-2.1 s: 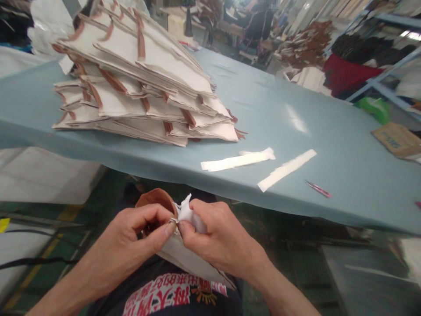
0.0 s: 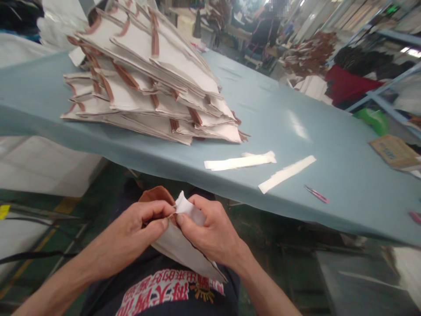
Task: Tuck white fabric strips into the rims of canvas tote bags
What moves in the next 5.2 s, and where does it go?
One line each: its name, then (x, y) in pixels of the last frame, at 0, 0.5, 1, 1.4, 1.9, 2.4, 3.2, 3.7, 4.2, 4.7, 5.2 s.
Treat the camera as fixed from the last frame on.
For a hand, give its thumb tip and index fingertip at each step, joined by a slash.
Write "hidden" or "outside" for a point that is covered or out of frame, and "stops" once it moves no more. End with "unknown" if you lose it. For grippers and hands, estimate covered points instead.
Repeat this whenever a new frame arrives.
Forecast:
cream canvas tote bag with brown lining: (178, 239) (178, 235) (173, 238) (174, 238) (169, 232) (169, 224) (167, 230) (167, 232) (169, 231) (169, 229) (169, 226)
white fabric strip: (187, 207) (190, 207) (194, 217) (192, 217) (192, 211) (185, 207) (179, 213) (200, 237) (198, 226) (195, 224) (193, 220)
left hand: (172, 220)/(171, 236) (181, 214)/(176, 236) (182, 217)/(183, 240) (184, 218)/(181, 237) (184, 209)/(182, 230) (181, 214)/(185, 232) (184, 220)/(179, 235) (181, 210)/(180, 229) (186, 211)/(182, 229) (186, 209)/(181, 226) (181, 208)/(173, 230)
right hand: (176, 217)/(183, 223) (182, 220)/(187, 218) (194, 236)/(195, 233) (184, 227)/(187, 225) (187, 227)/(190, 223) (188, 208)/(199, 228) (182, 205)/(180, 218) (181, 231)/(189, 243) (185, 216)/(187, 225) stops

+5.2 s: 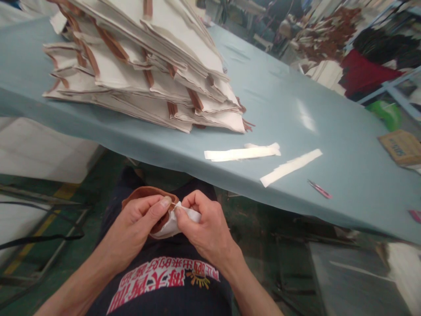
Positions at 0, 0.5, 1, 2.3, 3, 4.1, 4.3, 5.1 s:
cream canvas tote bag with brown lining: (163, 219) (165, 218) (162, 223) (158, 228) (160, 226) (163, 236) (163, 230) (165, 250)
white fabric strip: (189, 213) (186, 210) (183, 211) (182, 217) (179, 215) (161, 222) (157, 220) (146, 261)
left hand: (176, 200)/(168, 222) (173, 214)/(172, 214) (167, 215)/(167, 216) unknown
right hand: (177, 209)/(184, 215) (174, 207)/(182, 211) (167, 210)/(178, 214) (166, 216)/(177, 219) (165, 218)/(175, 220) (152, 228)/(164, 231) (150, 226)/(159, 230) (140, 227)/(144, 232)

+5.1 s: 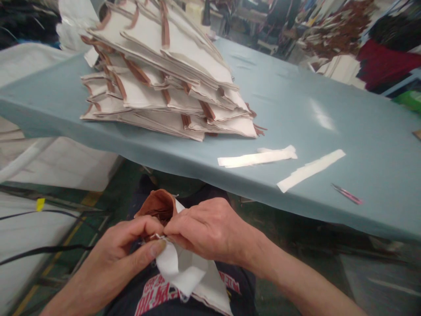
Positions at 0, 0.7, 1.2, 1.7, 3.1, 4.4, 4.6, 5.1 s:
cream canvas tote bag with brown lining: (189, 256) (193, 264) (196, 251) (193, 254) (186, 249) (187, 249) (184, 253) (182, 248)
white fabric strip: (174, 267) (174, 264) (188, 241) (191, 241) (184, 252) (187, 253) (189, 256) (190, 257)
left hand: (167, 237)/(157, 255) (169, 226)/(162, 243) (181, 215)/(177, 226) (185, 229)/(176, 246) (176, 227)/(176, 244) (166, 243)/(185, 230) (167, 239)/(174, 237) (177, 233)/(173, 257)
right hand: (168, 234)/(170, 238) (179, 227)/(180, 229) (186, 211)/(184, 213) (188, 239)/(196, 233) (183, 234)/(185, 241) (178, 239)/(186, 237) (182, 244)/(188, 242) (187, 239)/(186, 246)

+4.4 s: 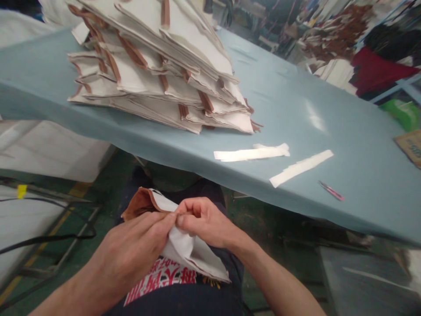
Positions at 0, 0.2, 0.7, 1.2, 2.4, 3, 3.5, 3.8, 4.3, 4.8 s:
cream canvas tote bag with brown lining: (180, 237) (176, 240) (175, 236) (177, 237) (182, 238) (189, 228) stops
white fabric strip: (180, 241) (182, 244) (182, 244) (185, 254) (189, 247) (194, 231) (194, 232) (190, 233) (192, 237) (190, 237)
left hand: (159, 231)/(179, 219) (160, 227)/(167, 225) (171, 221)/(165, 245) (182, 220)/(167, 245) (175, 211)/(161, 243) (180, 212)/(183, 219) (177, 208)/(182, 221) (170, 208)/(177, 223) (172, 216)/(179, 217) (172, 216)/(175, 229)
right hand: (171, 227)/(179, 226) (175, 232)/(181, 231) (180, 227)/(179, 234) (182, 234)/(189, 236) (180, 219)/(195, 234) (185, 208)/(200, 224) (186, 208)/(200, 224) (183, 215)/(189, 226) (186, 218)/(190, 226) (186, 222)/(186, 225)

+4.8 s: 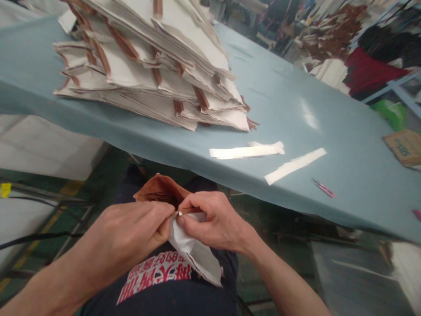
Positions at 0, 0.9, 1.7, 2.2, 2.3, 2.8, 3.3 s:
cream canvas tote bag with brown lining: (183, 228) (180, 233) (177, 234) (173, 236) (172, 237) (175, 228) (176, 220)
white fabric strip: (184, 235) (184, 247) (185, 252) (183, 252) (182, 254) (187, 261) (191, 239)
left hand: (165, 214)/(168, 228) (167, 227)/(181, 227) (176, 221)/(159, 248) (171, 223)/(165, 244) (172, 224)/(164, 248) (172, 230)/(157, 259) (179, 219)/(167, 243)
right hand: (180, 220)/(180, 223) (176, 236)/(180, 232) (187, 233)/(184, 238) (183, 225)/(188, 242) (180, 229)/(183, 242) (182, 234)/(185, 245) (181, 215)/(186, 228)

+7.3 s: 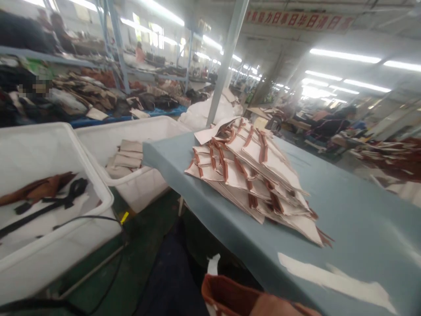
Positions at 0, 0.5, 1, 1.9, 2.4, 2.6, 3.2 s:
cream canvas tote bag with brown lining: (278, 163) (278, 163) (278, 163) (274, 158) (274, 155) (273, 154) (317, 148)

